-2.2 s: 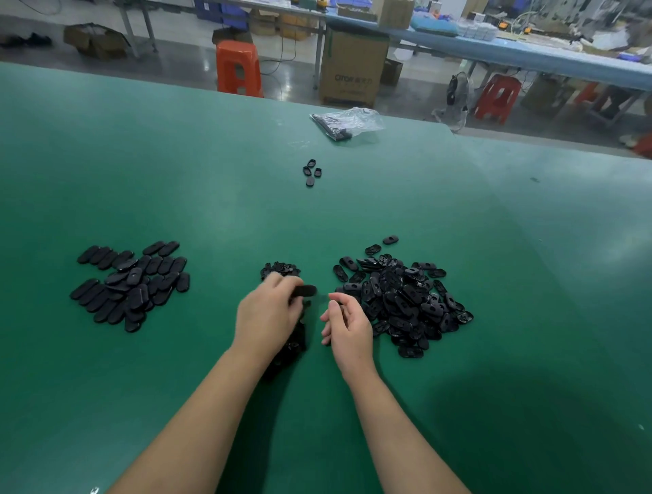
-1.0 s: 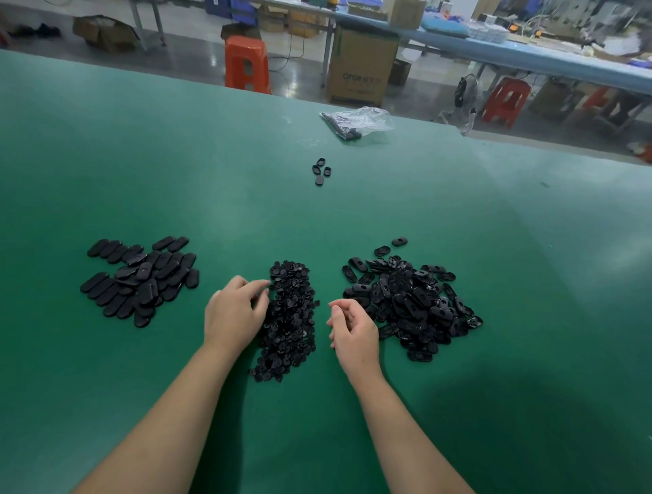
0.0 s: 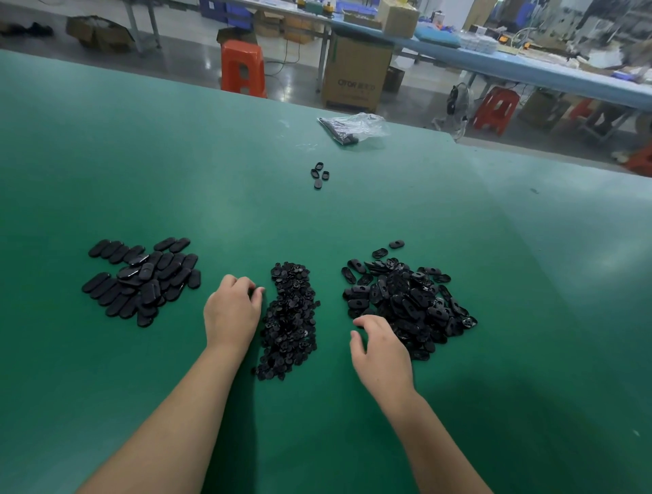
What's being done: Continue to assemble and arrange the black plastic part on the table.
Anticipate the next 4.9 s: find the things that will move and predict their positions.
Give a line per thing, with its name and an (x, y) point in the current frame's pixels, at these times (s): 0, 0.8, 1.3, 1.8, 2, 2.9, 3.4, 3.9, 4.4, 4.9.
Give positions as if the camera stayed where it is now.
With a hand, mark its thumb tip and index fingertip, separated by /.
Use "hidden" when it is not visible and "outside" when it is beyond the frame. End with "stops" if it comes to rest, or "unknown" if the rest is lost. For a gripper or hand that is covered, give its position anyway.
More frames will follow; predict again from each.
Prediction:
black oval plastic shell: hidden (349, 324) (336, 311) (339, 300) (336, 299) (324, 306) (323, 307) (326, 308) (319, 306) (327, 307)
small black plastic insert: (254, 291) (256, 287) (257, 287) (257, 288) (258, 289) (250, 280) (275, 283) (319, 306) hidden hidden
left hand: (258, 286)/(250, 293) (258, 286)/(252, 294) (256, 286)/(254, 287) (260, 287)/(258, 289) (261, 288)/(257, 290) (249, 281)/(254, 280) (269, 286)/(274, 284) (314, 310)/(320, 310) (321, 309)/(315, 299) (322, 311)/(322, 309)
right hand: (359, 328)/(358, 317) (349, 327)/(356, 316) (331, 319)/(334, 305) (336, 308)/(342, 293) (336, 302)/(338, 291) (330, 312)/(326, 301) (330, 312)/(326, 306) stops

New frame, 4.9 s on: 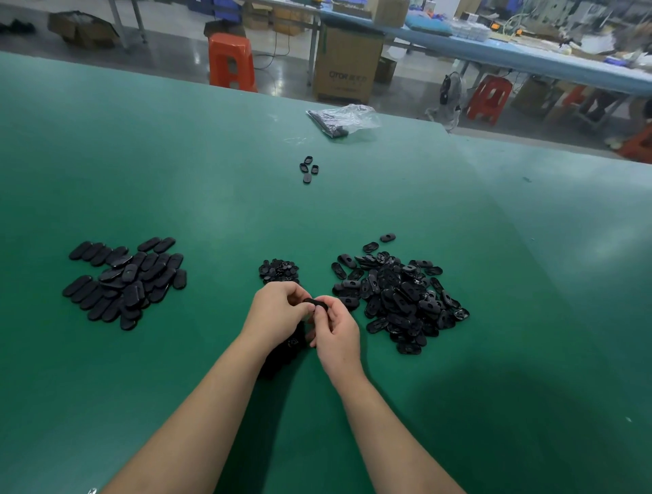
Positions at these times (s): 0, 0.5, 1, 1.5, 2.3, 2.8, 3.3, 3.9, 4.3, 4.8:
black oval plastic shell: (316, 304) (317, 305) (319, 304) (290, 294) hidden hidden hidden hidden hidden hidden
black oval plastic shell: hidden hidden hidden hidden hidden hidden hidden (342, 314) (341, 307) (330, 301)
left hand: (311, 308)/(311, 306) (307, 306)/(308, 307) (308, 304)/(311, 303) (285, 298)/(288, 287) (233, 275)/(235, 275) (252, 286)/(260, 267) (253, 286)/(256, 285) (243, 280)/(247, 281) (242, 285)/(247, 281) (240, 284)/(246, 272)
right hand: (319, 308)/(312, 303) (317, 308)/(311, 305) (318, 307)/(314, 308) (319, 303)/(314, 302) (313, 306)/(307, 313) (313, 308)/(305, 314) (309, 314)/(302, 315) (345, 323)/(348, 313) (346, 316)/(344, 312) (331, 310)/(332, 301)

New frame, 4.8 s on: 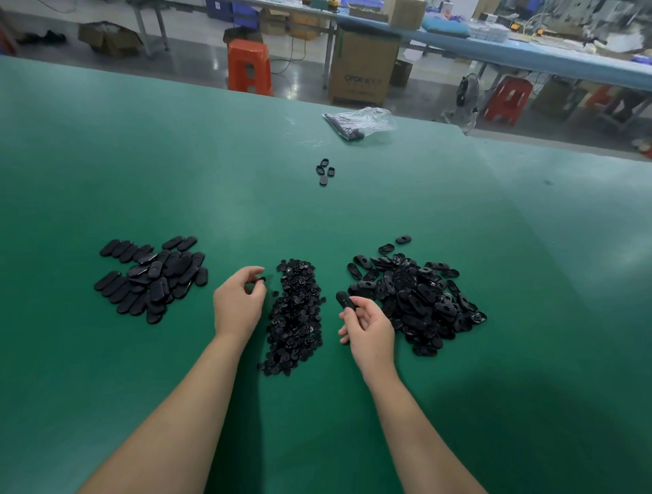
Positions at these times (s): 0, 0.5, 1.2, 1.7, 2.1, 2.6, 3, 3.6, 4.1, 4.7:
small black plastic insert: (261, 279) (259, 277) (262, 278) (263, 275) (345, 298) hidden hidden hidden hidden hidden
left hand: (258, 283)/(264, 271) (257, 278)/(262, 273) (261, 280)/(267, 279) (267, 278)/(267, 268) (339, 297)/(345, 299) (343, 300)/(348, 300) (343, 299)/(350, 300) (346, 296)/(350, 299) (348, 303)/(349, 302) (344, 303)/(350, 302)

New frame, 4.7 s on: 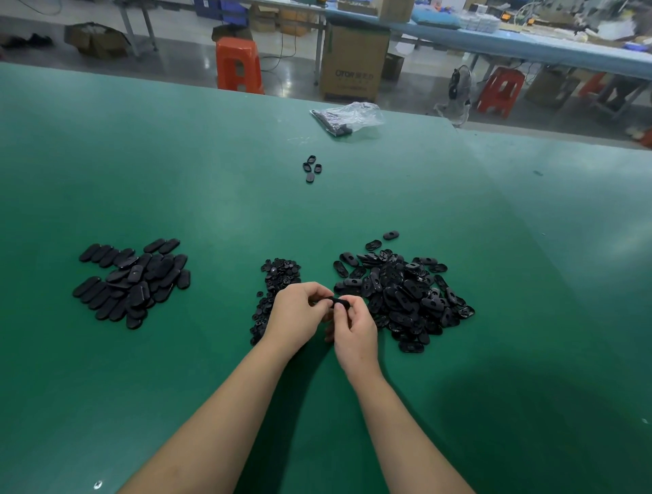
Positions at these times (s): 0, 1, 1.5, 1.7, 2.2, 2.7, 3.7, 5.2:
black oval plastic shell: (339, 303) (343, 303) (330, 297) (257, 265) (156, 267) (150, 268) stops
small black plastic insert: hidden hidden hidden hidden hidden (259, 294) (245, 290) (246, 292)
left hand: (328, 302)/(334, 300) (332, 301)/(335, 302) (323, 300)/(328, 288) (261, 270)/(255, 263) (161, 265)/(151, 262) (251, 286)/(254, 285) (246, 289)/(245, 290) (247, 290)/(246, 294)
right hand: (338, 305)/(334, 305) (341, 304)/(334, 304) (340, 302)/(334, 300) (336, 303)/(332, 298) (337, 310)/(331, 299) (338, 314)/(328, 304) (351, 303)/(351, 288) (349, 307)/(354, 299)

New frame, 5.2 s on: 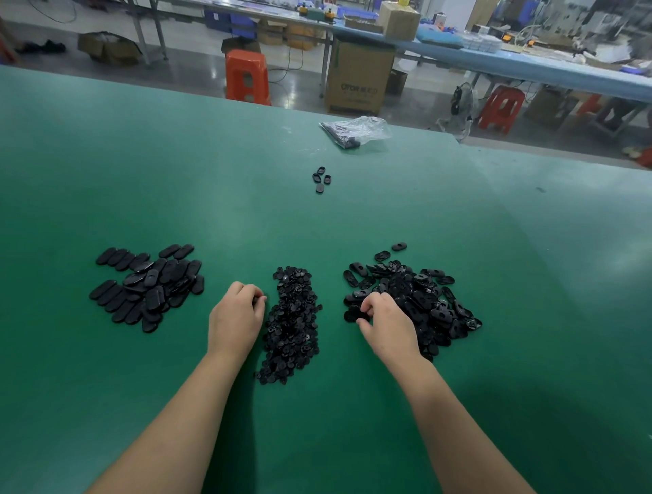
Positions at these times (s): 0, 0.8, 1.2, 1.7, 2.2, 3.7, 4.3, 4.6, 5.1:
black oval plastic shell: (354, 316) (334, 314) (334, 316) (329, 314) (332, 316) (333, 312) (348, 317) (344, 314) (343, 314)
small black plastic insert: (259, 298) (253, 297) (253, 289) (255, 286) (324, 313) hidden hidden hidden hidden
left hand: (260, 296)/(259, 301) (257, 299)/(257, 298) (251, 294)/(255, 289) (250, 289)/(259, 282) (319, 316)/(324, 316) (323, 310)/(327, 312) (336, 318)/(340, 312) (335, 311)/(338, 307) (334, 313)/(338, 309)
right hand: (359, 315)/(364, 309) (337, 319)/(334, 305) (332, 322)/(331, 312) (337, 319)/(329, 314) (334, 323)/(327, 311) (336, 321)/(330, 308) (344, 319)/(338, 311) stops

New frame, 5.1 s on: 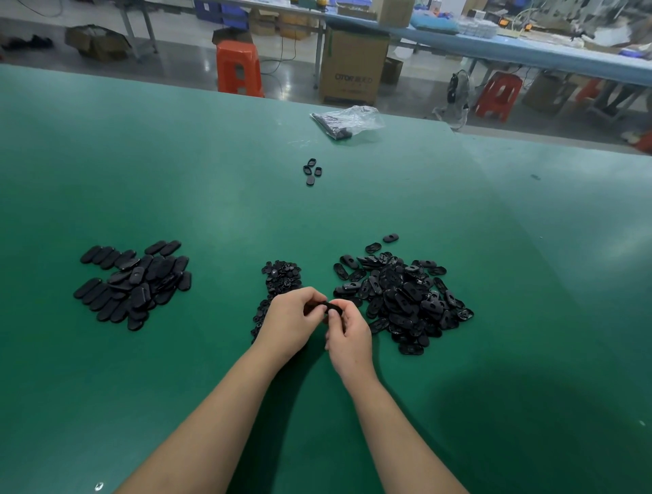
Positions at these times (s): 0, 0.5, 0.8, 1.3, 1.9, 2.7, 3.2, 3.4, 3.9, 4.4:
black oval plastic shell: (332, 308) (332, 308) (333, 307) (326, 307) (161, 274) hidden hidden hidden hidden hidden
small black plastic insert: hidden hidden hidden hidden hidden (260, 286) (256, 293) (250, 295) (244, 289) (241, 290)
left hand: (322, 307)/(326, 303) (322, 307)/(323, 307) (324, 307)/(326, 306) (315, 312)/(323, 301) (171, 284)/(162, 269) (255, 289)/(257, 282) (248, 294)/(253, 290) (249, 296)/(252, 296) (241, 293)/(244, 292) (239, 292)/(241, 285)
right hand: (331, 312)/(325, 306) (330, 311)/(324, 308) (332, 310)/(326, 307) (331, 307)/(325, 305) (327, 309)/(319, 312) (325, 312)/(317, 315) (326, 312)/(317, 316) (326, 315)/(316, 316) (329, 317)/(324, 309) (345, 315)/(350, 303)

